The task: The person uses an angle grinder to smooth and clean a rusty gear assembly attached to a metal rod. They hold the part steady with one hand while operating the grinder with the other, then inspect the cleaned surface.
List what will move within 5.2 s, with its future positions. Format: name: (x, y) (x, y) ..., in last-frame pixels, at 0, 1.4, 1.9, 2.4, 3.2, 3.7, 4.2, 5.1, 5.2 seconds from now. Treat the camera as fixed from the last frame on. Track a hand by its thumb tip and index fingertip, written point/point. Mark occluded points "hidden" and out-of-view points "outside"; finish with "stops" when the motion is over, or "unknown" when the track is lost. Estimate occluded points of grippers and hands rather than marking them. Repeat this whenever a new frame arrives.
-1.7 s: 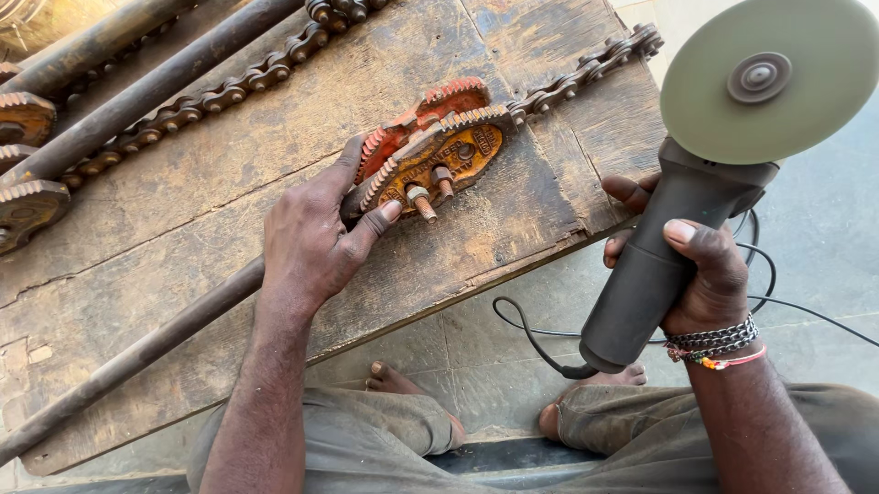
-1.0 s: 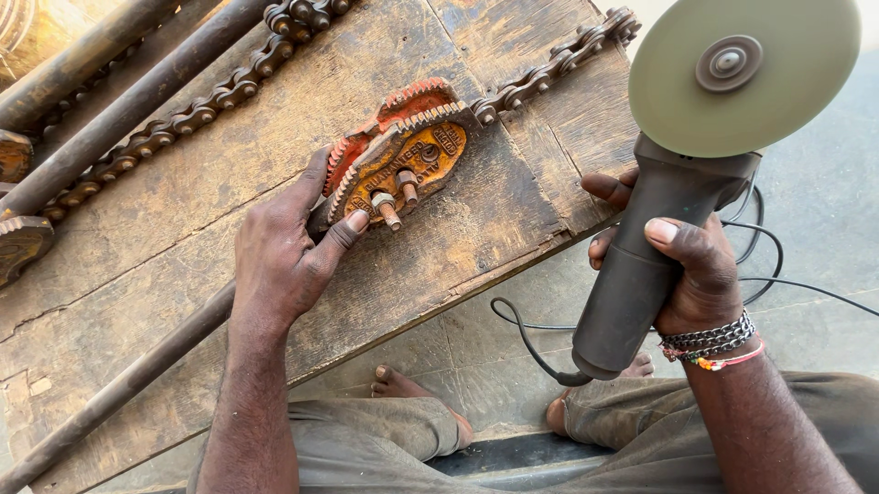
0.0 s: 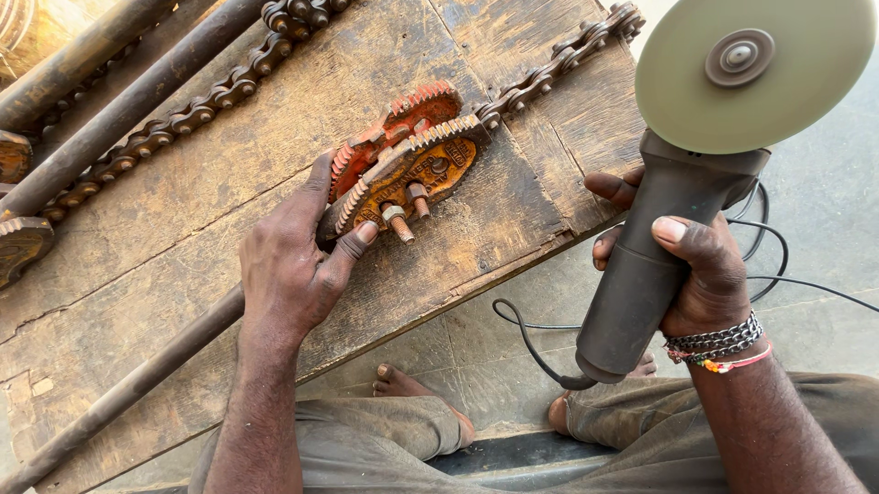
chain pipe wrench with orange toothed jaws: (397, 159) (417, 179) (427, 175) (428, 174) (420, 163) (413, 163) (416, 156) stops
left hand: (377, 230)/(323, 152) (437, 241)/(370, 150) (510, 253)/(474, 168) (503, 257)/(454, 183) (440, 181)/(394, 121) (448, 187)/(410, 118) (445, 189)/(453, 149) (446, 193)/(444, 144) (447, 190)/(427, 119)

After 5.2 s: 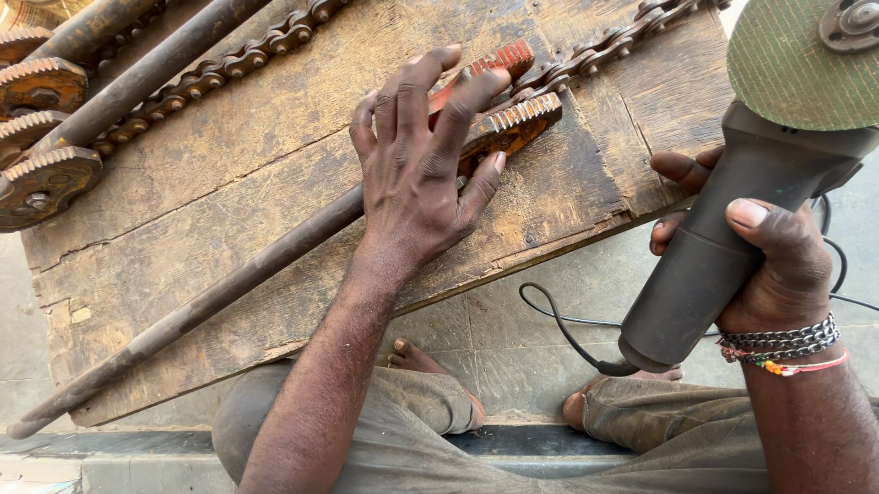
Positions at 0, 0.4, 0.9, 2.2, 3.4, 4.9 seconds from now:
chain pipe wrench with orange toothed jaws: (478, 121) (483, 127) (476, 146) (479, 148) (477, 146) (469, 123)
black angle grinder with green disc: (764, 176) (757, 172) (751, 163) (755, 162) (750, 162) (775, 171)
left hand: (499, 159)/(495, 80) (516, 172)/(450, 79) (507, 202)/(424, 112) (514, 180)/(456, 99) (511, 180)/(452, 100) (486, 153)/(426, 84)

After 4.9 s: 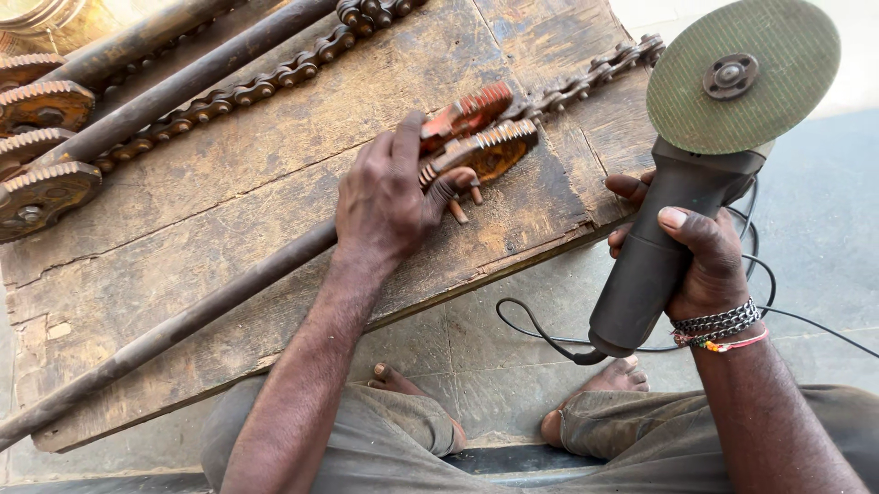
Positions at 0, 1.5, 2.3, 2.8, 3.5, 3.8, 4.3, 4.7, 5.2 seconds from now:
chain pipe wrench with orange toothed jaws: (453, 148) (466, 167) (470, 167) (472, 166) (477, 165) (468, 165) (467, 167) (474, 168) (479, 166)
black angle grinder with green disc: (689, 188) (670, 190) (672, 196) (670, 191) (672, 193) (669, 191) (666, 194) (667, 203) (667, 208)
left hand: (468, 172)/(418, 116) (454, 221)/(439, 115) (482, 224)/(448, 112) (477, 211)/(440, 128) (480, 205)/(447, 130) (478, 213)/(436, 120) (483, 203)/(444, 121) (482, 201)/(448, 129) (477, 204)/(450, 130)
right hand: (671, 216)/(646, 177) (652, 220)/(639, 180) (651, 227)/(640, 182) (649, 221)/(641, 179) (649, 225)/(641, 178) (648, 225)/(648, 168) (644, 227)/(644, 167) stops

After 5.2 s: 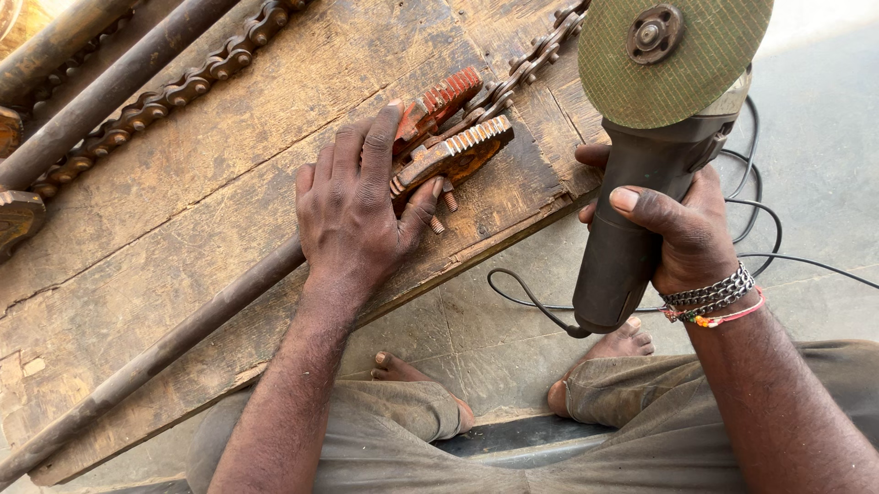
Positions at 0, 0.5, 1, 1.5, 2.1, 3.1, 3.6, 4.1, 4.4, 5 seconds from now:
chain pipe wrench with orange toothed jaws: (433, 143) (432, 141) (433, 142) (433, 141) (416, 128) (418, 123) stops
left hand: (438, 185)/(391, 106) (438, 185)/(391, 106) (437, 184)/(392, 106) (444, 178)/(391, 106) (424, 156)/(377, 82) (419, 152)/(378, 78) (418, 151)/(376, 78) (418, 152)/(376, 80) (415, 152)/(377, 79) (427, 165)/(376, 80)

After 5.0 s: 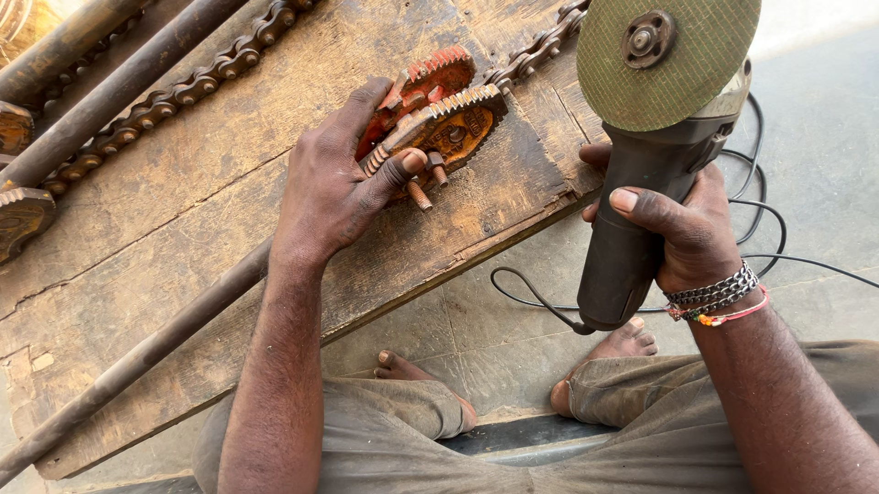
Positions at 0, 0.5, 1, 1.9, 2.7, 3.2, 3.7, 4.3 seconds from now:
chain pipe wrench with orange toothed jaws: (426, 123) (434, 135) (432, 136) (412, 154) stops
left hand: (431, 164)/(381, 82) (457, 189)/(399, 94) (455, 188)/(396, 103) (365, 150)/(374, 134) (372, 153)/(358, 118) (363, 151)/(359, 117) (371, 124)/(349, 106) (402, 160)/(388, 128)
right hand: (621, 198)/(619, 134) (622, 198)/(619, 133) (618, 201)/(615, 136) (620, 195)/(619, 129) (629, 209)/(627, 155) (634, 209)/(635, 156) (646, 181)/(642, 142) (636, 187)/(628, 153)

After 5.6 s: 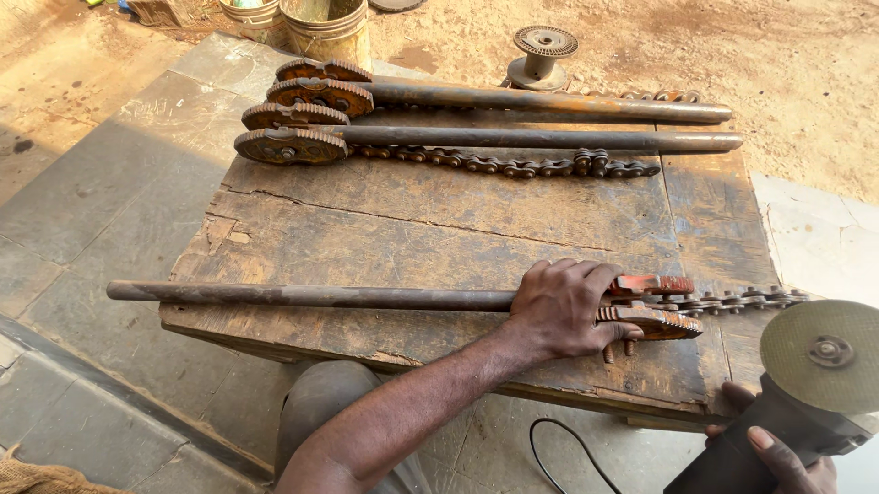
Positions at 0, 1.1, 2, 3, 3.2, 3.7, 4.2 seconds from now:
black angle grinder with green disc: (790, 419) (777, 407) (772, 409) (780, 408) (778, 407) (773, 406) (771, 406)
right hand: (761, 432)/(775, 387) (748, 413)/(747, 378) (743, 419)/(754, 380) (750, 418)/(775, 381) (748, 418)/(766, 379) (740, 417)/(766, 381) (738, 418)/(758, 381)

